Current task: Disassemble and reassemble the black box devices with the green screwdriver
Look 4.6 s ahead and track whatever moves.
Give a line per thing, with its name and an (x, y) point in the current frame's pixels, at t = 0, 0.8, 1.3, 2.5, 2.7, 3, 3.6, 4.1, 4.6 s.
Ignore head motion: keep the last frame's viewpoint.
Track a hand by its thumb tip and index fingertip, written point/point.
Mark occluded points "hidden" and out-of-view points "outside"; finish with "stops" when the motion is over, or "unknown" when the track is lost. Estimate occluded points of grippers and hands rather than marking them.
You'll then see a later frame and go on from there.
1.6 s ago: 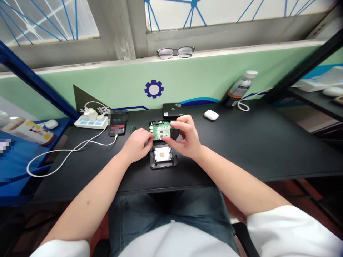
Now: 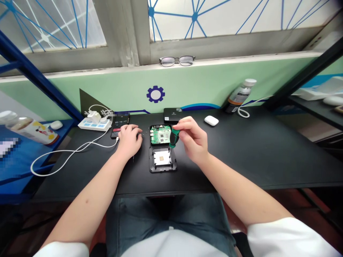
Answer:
green and black screwdriver: (174, 138) (174, 138) (174, 140) (178, 144) (179, 142) (186, 122) (190, 127) stops
black box cover with label: (162, 159) (162, 159) (162, 159) (168, 161) (168, 161) (168, 162) (155, 126) (153, 125) (159, 133)
left hand: (139, 135)/(142, 134) (141, 136)/(143, 130) (144, 136)/(147, 124) (160, 164)/(163, 158) (161, 165)/(162, 159) (161, 165)/(166, 158) (154, 131)/(150, 113) (159, 135)/(146, 112) (147, 133)/(142, 113)
right hand: (180, 132)/(175, 131) (179, 131)/(174, 128) (177, 137)/(175, 134) (180, 138)/(173, 134) (176, 139)/(173, 134) (178, 124)/(181, 113) (186, 123)/(186, 120) (158, 142)/(151, 118) (162, 144)/(155, 127)

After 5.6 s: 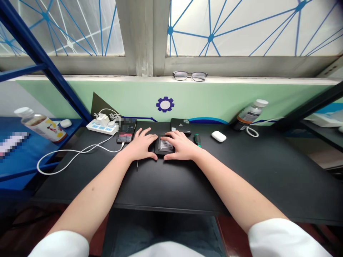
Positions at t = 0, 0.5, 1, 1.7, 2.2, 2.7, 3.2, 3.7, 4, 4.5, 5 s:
green and black screwdriver: (138, 164) (138, 164) (138, 164) (138, 164) (138, 164) (138, 164) (138, 164) (138, 164) (139, 161) (151, 162) (142, 165)
left hand: (158, 159)/(160, 139) (157, 153)/(158, 139) (157, 152)/(156, 138) (156, 150)/(155, 139) (150, 142)/(148, 144) (148, 141)/(147, 144) (158, 148)/(158, 150) (156, 145)/(157, 148) (151, 143)/(152, 143) (151, 142)/(153, 143) (151, 145)/(154, 147)

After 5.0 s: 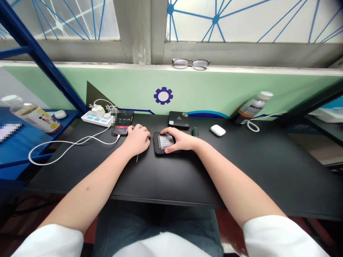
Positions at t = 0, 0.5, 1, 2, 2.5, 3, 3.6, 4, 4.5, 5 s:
green and black screwdriver: (137, 158) (136, 160) (136, 160) (145, 147) hidden hidden hidden hidden hidden hidden
left hand: (148, 138)/(151, 140) (151, 134)/(152, 138) (157, 131)/(156, 136) (150, 132)/(152, 130) (144, 129)/(148, 127) (147, 131)/(152, 134) (157, 131)/(157, 135) (156, 131)/(157, 134) (154, 134)/(156, 133) (160, 149)/(158, 131)
right hand: (165, 152)/(160, 134) (165, 152)/(159, 133) (159, 135)/(158, 136) (176, 135)/(174, 140) (176, 133)/(173, 138) (170, 136)/(168, 138) (170, 139)/(168, 138) (172, 138)/(170, 137) (192, 133)/(198, 132) (192, 133)/(194, 124)

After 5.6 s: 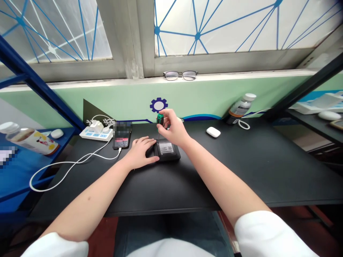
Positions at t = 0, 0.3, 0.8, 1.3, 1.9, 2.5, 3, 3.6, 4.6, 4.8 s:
green and black screwdriver: (160, 121) (157, 121) (159, 126) (160, 133) (163, 134) (160, 137) (163, 137) (163, 137) (158, 145) (159, 144)
black box cover with label: (167, 149) (166, 150) (167, 150) (168, 154) (170, 158) (170, 159) (171, 159) (171, 158) (166, 154) (166, 154)
black box base with green circuit board: (168, 160) (167, 161) (169, 160) (170, 165) (172, 169) (171, 170) (172, 169) (173, 169) (167, 164) (167, 164)
left hand: (158, 157)/(157, 141) (156, 157)/(157, 143) (161, 162)/(158, 142) (161, 168)/(160, 148) (160, 173)/(163, 149) (160, 171)/(160, 151) (160, 167)/(160, 151) (160, 172)/(163, 153) (158, 166)/(161, 149) (157, 165)/(160, 150)
right hand: (159, 126)/(158, 115) (156, 126)/(156, 115) (155, 128)/(154, 120) (153, 132)/(155, 128) (157, 135)/(162, 130) (161, 135)/(157, 129) (160, 133)/(164, 131) (158, 136)/(156, 128) (156, 145)/(156, 134) (156, 144)/(157, 134)

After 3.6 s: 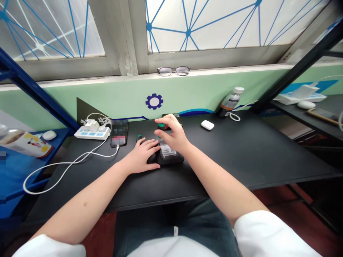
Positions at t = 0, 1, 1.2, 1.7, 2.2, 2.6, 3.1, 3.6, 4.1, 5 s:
green and black screwdriver: (161, 128) (159, 135) (160, 135) (157, 137) (157, 137) (156, 138) (157, 140) (157, 139) (160, 135) (172, 125)
black box cover with label: (169, 152) (165, 149) stops
black box base with green circuit board: (171, 162) (166, 158) stops
left hand: (159, 166)/(161, 148) (157, 161)/(159, 144) (156, 160)/(158, 145) (156, 160)/(158, 147) (156, 160)/(158, 147) (156, 160)/(158, 145) (156, 160)/(158, 146) (159, 161)/(159, 143) (158, 161)/(158, 143) (156, 163)/(155, 141)
right hand: (157, 130)/(154, 122) (155, 138)/(155, 127) (155, 138)/(155, 126) (162, 135)/(153, 126) (157, 136)/(157, 130) (160, 137)/(155, 133) (162, 134)/(154, 132) (157, 140)/(156, 133) (157, 135)/(162, 127) (175, 119)/(172, 117)

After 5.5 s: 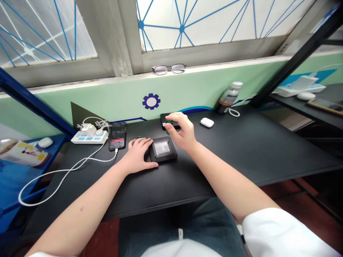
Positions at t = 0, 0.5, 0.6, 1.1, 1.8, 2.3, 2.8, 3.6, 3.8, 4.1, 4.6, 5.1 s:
green and black screwdriver: (169, 127) (170, 126) (171, 125) (170, 127) (170, 129) (172, 126) (169, 125) (171, 125) (174, 125) (172, 124) (182, 119) (188, 135)
left hand: (157, 164)/(155, 141) (157, 164)/(155, 141) (157, 164)/(155, 141) (157, 164)/(155, 141) (157, 164)/(155, 141) (155, 155)/(153, 141) (143, 151)/(150, 142) (139, 148)/(148, 147) (143, 147)/(149, 148) stops
right hand: (166, 124)/(165, 121) (169, 120)/(171, 119) (167, 121)/(172, 120) (175, 119)/(169, 118) (171, 121)/(169, 119) (166, 122)/(172, 119) (165, 124)/(165, 120) (163, 124)/(172, 120) (162, 124)/(175, 121) (163, 125)/(174, 119) (179, 121)/(180, 116) (179, 133)/(181, 130)

